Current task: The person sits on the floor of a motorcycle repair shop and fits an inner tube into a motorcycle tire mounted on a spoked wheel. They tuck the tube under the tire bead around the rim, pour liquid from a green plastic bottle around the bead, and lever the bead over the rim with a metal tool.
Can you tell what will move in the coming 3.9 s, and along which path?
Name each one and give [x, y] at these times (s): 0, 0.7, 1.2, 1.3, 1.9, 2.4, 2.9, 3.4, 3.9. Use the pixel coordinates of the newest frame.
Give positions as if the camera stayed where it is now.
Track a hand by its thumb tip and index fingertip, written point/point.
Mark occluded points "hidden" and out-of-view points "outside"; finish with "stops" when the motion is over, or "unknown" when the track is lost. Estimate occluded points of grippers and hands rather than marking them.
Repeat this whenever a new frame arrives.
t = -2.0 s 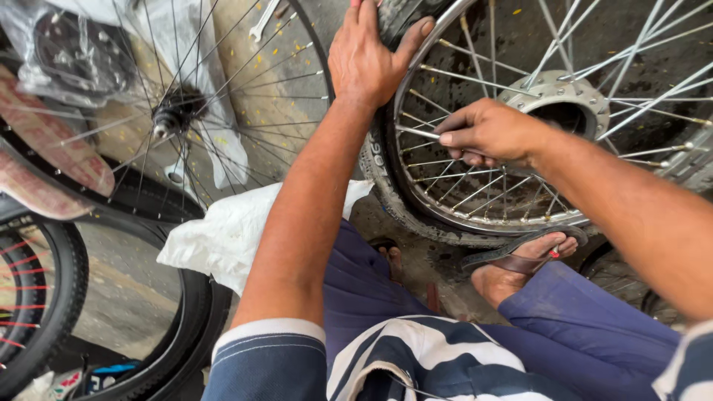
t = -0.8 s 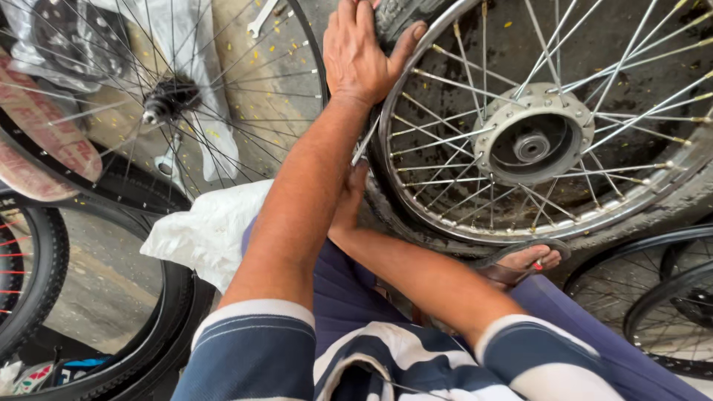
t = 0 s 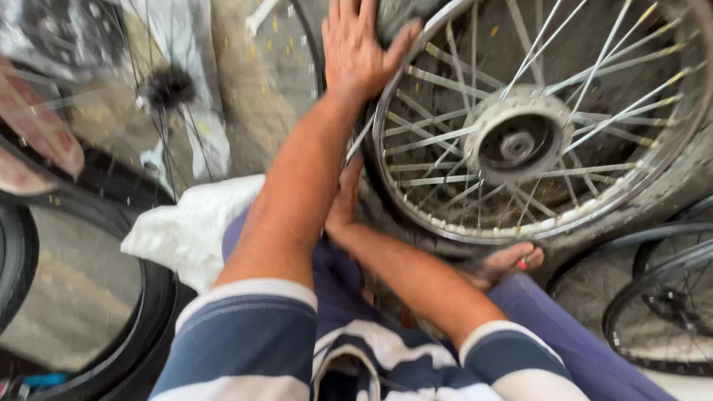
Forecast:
flat metal tool with reddish-brown handle: [358, 145] [424, 115] [428, 94] [415, 71] [401, 61] [411, 54] [521, 91] outside outside
left hand: [418, 25]/outside [428, 22]/outside [420, 20]/outside [419, 21]/outside [408, 45]/[376, 0] [419, 37]/outside [430, 34]/outside [428, 32]/outside [424, 25]/outside
right hand: [337, 160]/[334, 150] [441, 127]/[428, 105] [452, 97]/[441, 92] [452, 64]/[441, 61] [432, 58]/[433, 50] [449, 31]/[429, 45] [549, 114]/[539, 87] outside outside

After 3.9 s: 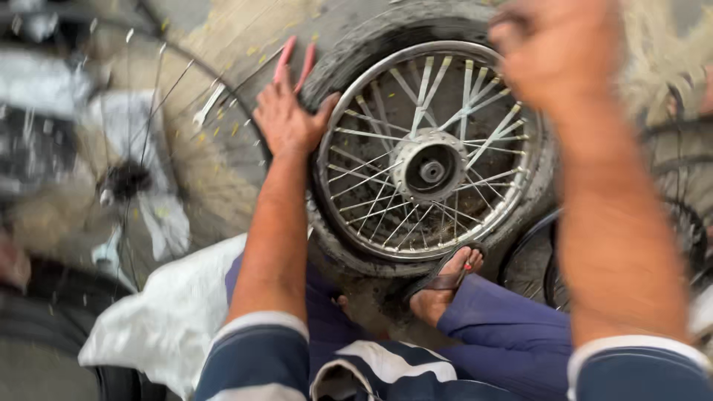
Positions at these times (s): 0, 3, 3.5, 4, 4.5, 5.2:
flat metal tool with reddish-brown handle: [505, 25] [327, 266] [352, 284] stops
right hand: [508, 40]/[510, 28] [315, 279]/[322, 277] [310, 244]/[359, 198] [307, 229]/[342, 201] [325, 254]/[360, 209] [442, 282]/[439, 251]

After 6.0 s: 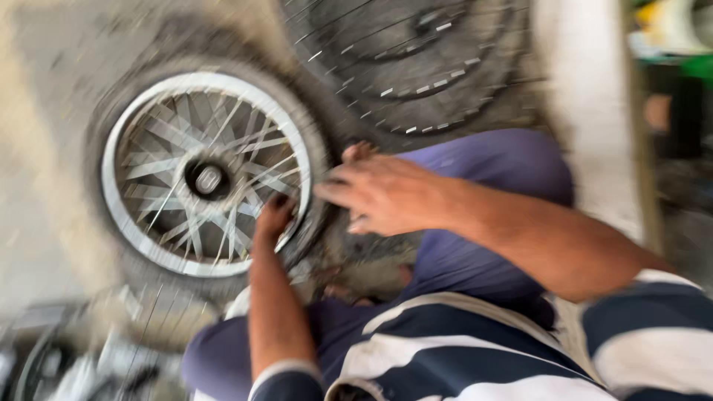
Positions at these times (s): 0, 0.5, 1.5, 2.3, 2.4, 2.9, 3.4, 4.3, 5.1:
left hand: [296, 199]/[291, 192] [289, 218]/[282, 204] [281, 213]/[247, 220] [293, 217]/[254, 217] stops

